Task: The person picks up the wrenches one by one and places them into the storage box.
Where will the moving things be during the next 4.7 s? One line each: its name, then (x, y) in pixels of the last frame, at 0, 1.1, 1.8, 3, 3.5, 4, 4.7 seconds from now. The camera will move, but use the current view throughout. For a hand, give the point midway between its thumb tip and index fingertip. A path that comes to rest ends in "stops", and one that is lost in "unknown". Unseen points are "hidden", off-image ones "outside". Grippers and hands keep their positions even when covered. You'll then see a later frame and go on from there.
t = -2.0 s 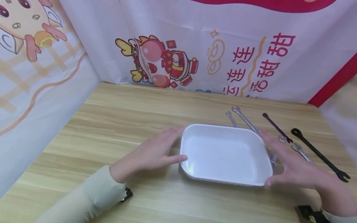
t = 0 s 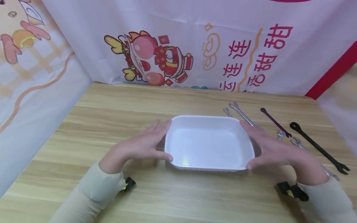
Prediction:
white plastic storage box: (209, 143) (195, 132) (191, 129) hidden (193, 131) stops
small silver wrench: (230, 116) (230, 116) (230, 116) (230, 116) (230, 116) (230, 116) (234, 125)
right hand: (238, 142) (222, 130) unknown

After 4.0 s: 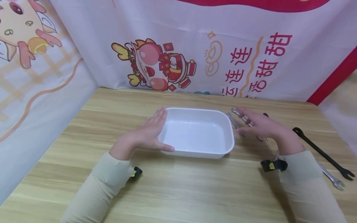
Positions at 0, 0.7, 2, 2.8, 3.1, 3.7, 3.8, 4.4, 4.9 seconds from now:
small silver wrench: (235, 125) (235, 126) (239, 128) (245, 122) (246, 121) (244, 119) (243, 118) (229, 120) (213, 129)
right hand: (231, 118) (231, 127) (235, 130) (242, 125) (242, 123) (242, 123) (241, 123) (228, 124) (211, 132)

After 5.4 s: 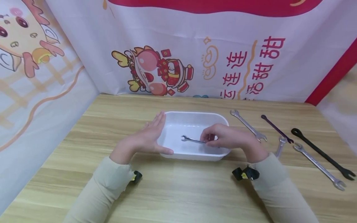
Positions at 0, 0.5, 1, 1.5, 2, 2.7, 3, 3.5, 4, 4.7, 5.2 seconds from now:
small silver wrench: (200, 142) (198, 146) (197, 151) stops
right hand: (200, 144) (198, 149) (197, 151) (198, 153) (198, 153) (196, 150) (197, 147) (202, 139) (209, 131) (223, 120) (233, 116)

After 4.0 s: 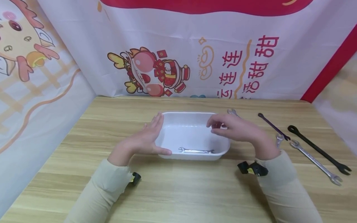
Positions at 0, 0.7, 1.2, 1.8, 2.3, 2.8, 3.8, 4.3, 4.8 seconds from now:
right hand: (206, 130) (220, 119) (229, 114) (238, 114) (238, 118) (239, 119) (238, 124) stops

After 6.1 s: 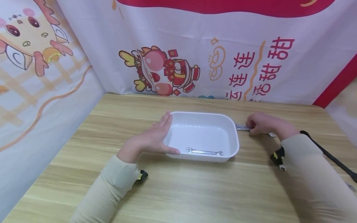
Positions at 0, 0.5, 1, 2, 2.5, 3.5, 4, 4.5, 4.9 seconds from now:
medium silver open-end wrench: (253, 130) (254, 131) (255, 132) (257, 132) (263, 130) (267, 129) (267, 127) (266, 124) (265, 124)
right hand: (245, 132) (247, 133) (246, 132) (248, 132) (252, 131) (257, 128) (259, 127) (259, 126) (256, 125)

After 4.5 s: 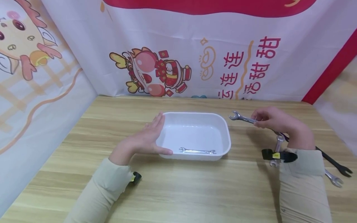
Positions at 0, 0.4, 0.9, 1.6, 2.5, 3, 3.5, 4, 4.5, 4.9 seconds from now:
medium silver open-end wrench: (256, 122) (255, 122) (249, 121) (236, 123) (222, 126) (213, 128) (208, 130) (201, 130) (196, 135) (196, 138)
right hand: (249, 124) (247, 123) (242, 123) (228, 124) (214, 127) (207, 131) (202, 133) (194, 132) (191, 137) (190, 140)

